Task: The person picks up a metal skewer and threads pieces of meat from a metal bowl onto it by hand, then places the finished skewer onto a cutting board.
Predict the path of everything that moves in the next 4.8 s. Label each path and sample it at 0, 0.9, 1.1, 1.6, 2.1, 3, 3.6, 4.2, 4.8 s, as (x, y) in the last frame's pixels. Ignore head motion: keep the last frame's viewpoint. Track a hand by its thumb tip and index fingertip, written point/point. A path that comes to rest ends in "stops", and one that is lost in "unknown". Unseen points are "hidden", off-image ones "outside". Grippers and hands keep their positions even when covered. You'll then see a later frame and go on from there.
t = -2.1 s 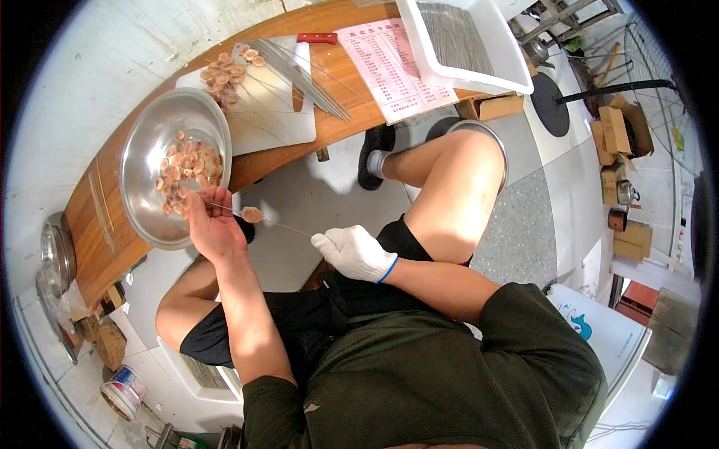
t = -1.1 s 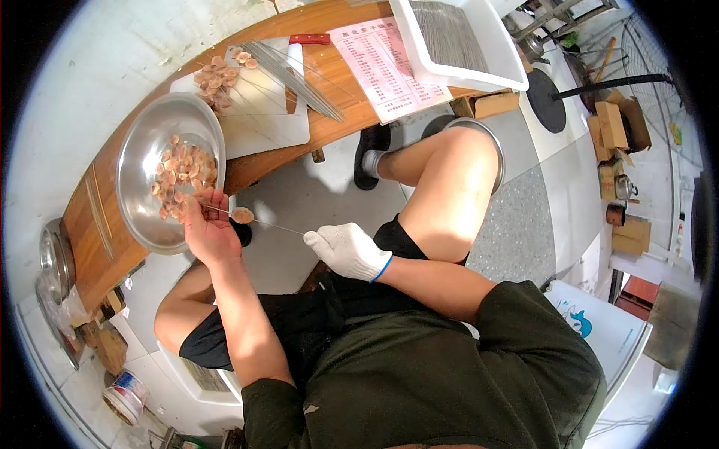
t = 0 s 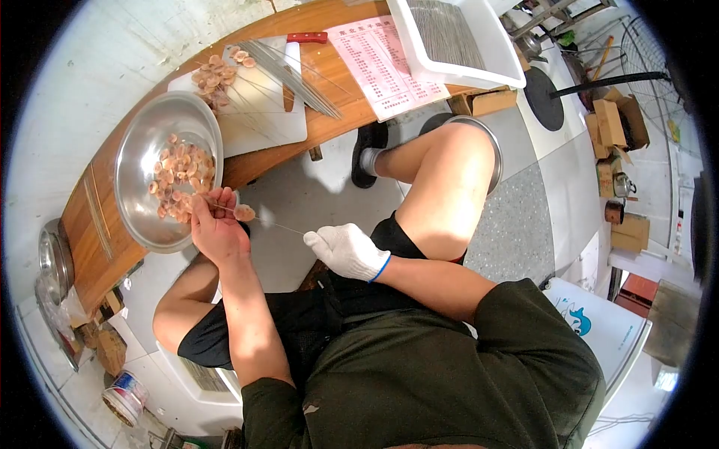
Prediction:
thin metal skewer: (259, 219) (260, 217) (260, 217) (261, 214) (261, 210) (262, 212) (264, 208) (264, 200) (265, 197)
round meat slice: (244, 213) (244, 209) (244, 209) (245, 204) (247, 203) (258, 208) (258, 205) (257, 194) (254, 191)
round meat slice: (203, 199) (213, 194) (214, 194) (220, 191) (220, 191) (218, 192) (221, 187) (225, 173) (226, 170)
left hand: (194, 200)/(209, 195) (205, 196)/(219, 191) (208, 195)/(221, 191) (213, 191)/(226, 186) (230, 194)/(231, 183) (210, 194)/(220, 182) (260, 194)/(259, 186) stops
right hand: (309, 240)/(325, 248) (308, 239)/(323, 247) (309, 239)/(324, 248) (307, 237)/(323, 247) (307, 230)/(321, 245) stops

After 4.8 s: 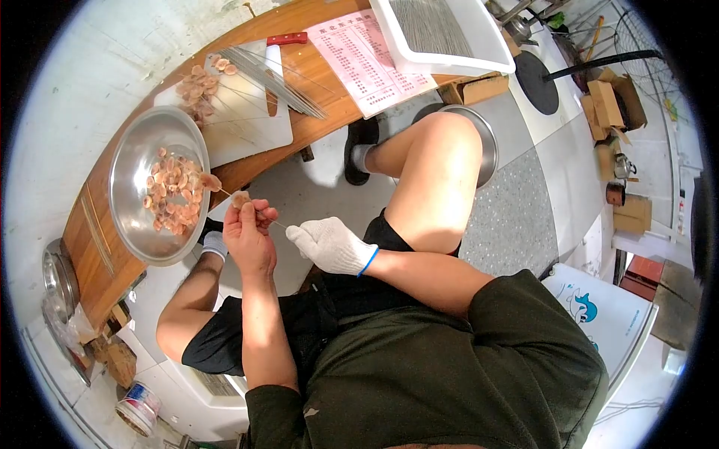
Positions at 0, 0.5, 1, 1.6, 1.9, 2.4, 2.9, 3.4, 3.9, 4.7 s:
thin metal skewer: (250, 205) (250, 207) (251, 226) (252, 223) (251, 222) (249, 220) (247, 212) (246, 210) (259, 185) (252, 179)
round meat slice: (240, 200) (237, 199) (241, 221) (245, 220) (245, 219) (244, 216) (239, 207) (237, 203) (254, 181) (249, 177)
round meat slice: (210, 182) (211, 184) (207, 207) (214, 207) (217, 207) (222, 208) (219, 198) (218, 195) (236, 169) (232, 165)
left hand: (245, 204)/(248, 197) (237, 202)/(242, 193) (198, 209)/(209, 199) (207, 208)/(216, 199) (208, 206)/(219, 199) (212, 204)/(220, 194) (249, 203)/(251, 198) (244, 202)/(246, 193) (193, 206)/(197, 198) (141, 204)/(140, 200)
right hand: (291, 233)/(308, 249) (293, 236)/(306, 247) (297, 243)/(310, 253) (299, 238)/(317, 254) (298, 238)/(315, 256) (296, 236)/(314, 254) (294, 233)/(312, 250) (292, 233)/(309, 251) (301, 216)/(314, 239) (293, 208)/(306, 234)

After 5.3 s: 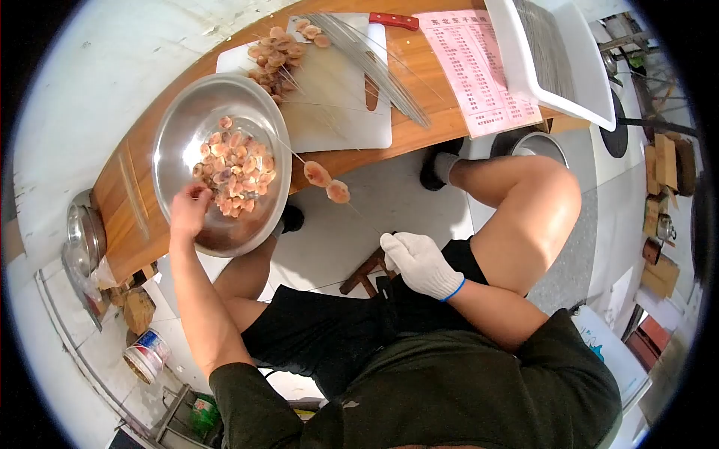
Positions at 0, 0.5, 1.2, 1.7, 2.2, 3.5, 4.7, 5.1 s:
thin metal skewer: (340, 195) (337, 198) (333, 205) (332, 205) (331, 205) (316, 251) stops
round meat slice: (338, 192) (335, 195) (330, 203) (330, 201) (328, 202) (313, 252) stops
round meat slice: (317, 174) (314, 179) (309, 187) (309, 187) (307, 188) (287, 246) stops
round meat slice: hidden hidden hidden hidden (211, 150) (212, 221) (218, 227) (221, 221)
left hand: (208, 191)/(206, 191) (224, 197)/(218, 193) (185, 197)/(188, 191) (226, 192)/(225, 186) (216, 155)/(211, 142) (205, 226)/(211, 210) (205, 231)/(210, 202) (207, 228)/(213, 196)
right hand: (386, 239)/(395, 262) (383, 241)/(393, 263) (383, 247)/(391, 269) (380, 245)/(390, 266) (379, 243)/(388, 266) (380, 278)/(395, 282) stops

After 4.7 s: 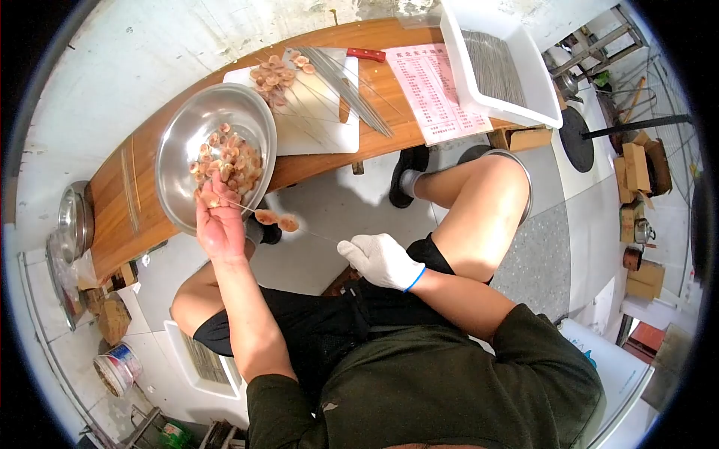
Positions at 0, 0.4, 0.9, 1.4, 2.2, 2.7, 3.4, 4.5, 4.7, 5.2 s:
left hand: (197, 198)/(206, 177) (200, 194)/(209, 173) (204, 194)/(213, 173) (206, 192)/(216, 180) (206, 195)/(215, 184) stops

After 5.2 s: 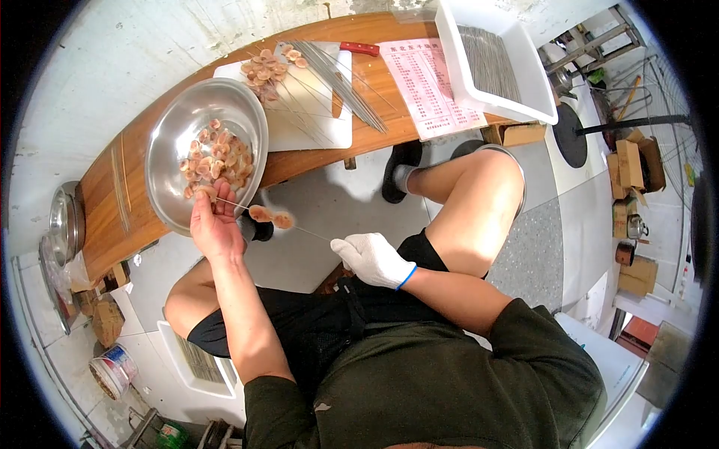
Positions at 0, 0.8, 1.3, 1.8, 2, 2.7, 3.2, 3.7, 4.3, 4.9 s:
round meat slice: (204, 193) (211, 193) (213, 196) (215, 198) (216, 199) (219, 199) (216, 197) (217, 196) (223, 200) (229, 197)
left hand: (198, 194)/(209, 187) (204, 194)/(214, 187) (205, 197)/(215, 187) (206, 198)/(219, 189) (208, 199)/(220, 190) (211, 202)/(222, 192) (208, 198)/(218, 184) (210, 195)/(222, 189) (214, 200)/(228, 193) (221, 196)/(236, 193)

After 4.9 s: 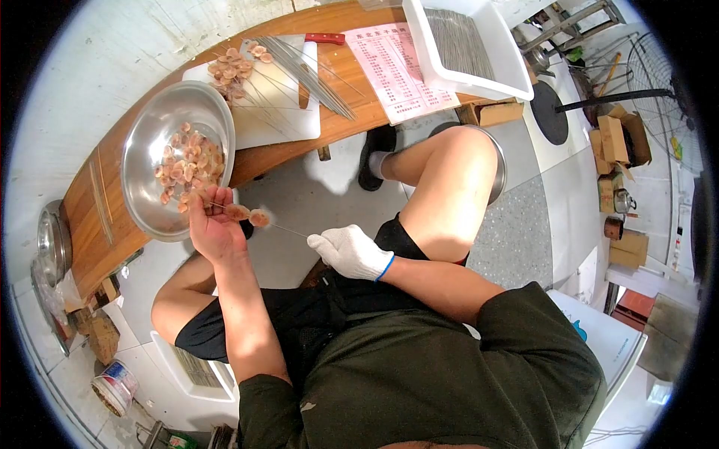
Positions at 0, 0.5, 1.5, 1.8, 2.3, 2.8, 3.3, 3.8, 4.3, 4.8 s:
thin metal skewer: (261, 220) (262, 217) (265, 215) (265, 214) (264, 212) stops
round meat slice: (258, 218) (260, 215) (260, 212) (260, 211) (259, 209) (258, 205) (262, 199) (264, 201) stops
round meat slice: (237, 212) (239, 209) (239, 205) (239, 204) (239, 202) (238, 199) (242, 189) (243, 188) (241, 197) (242, 195)
round meat slice: (199, 198) (204, 195) (211, 191) (215, 192) (217, 191) (219, 188) (225, 179) (227, 177) (223, 185) (224, 184)
left hand: (191, 198)/(205, 193) (196, 196)/(211, 192) (205, 194)/(216, 186) (209, 193)/(220, 185) (212, 191)/(224, 183) (217, 192)/(225, 180) (252, 191)/(252, 182) (254, 192)/(253, 180) (229, 191)/(241, 185) (233, 191)/(246, 185)

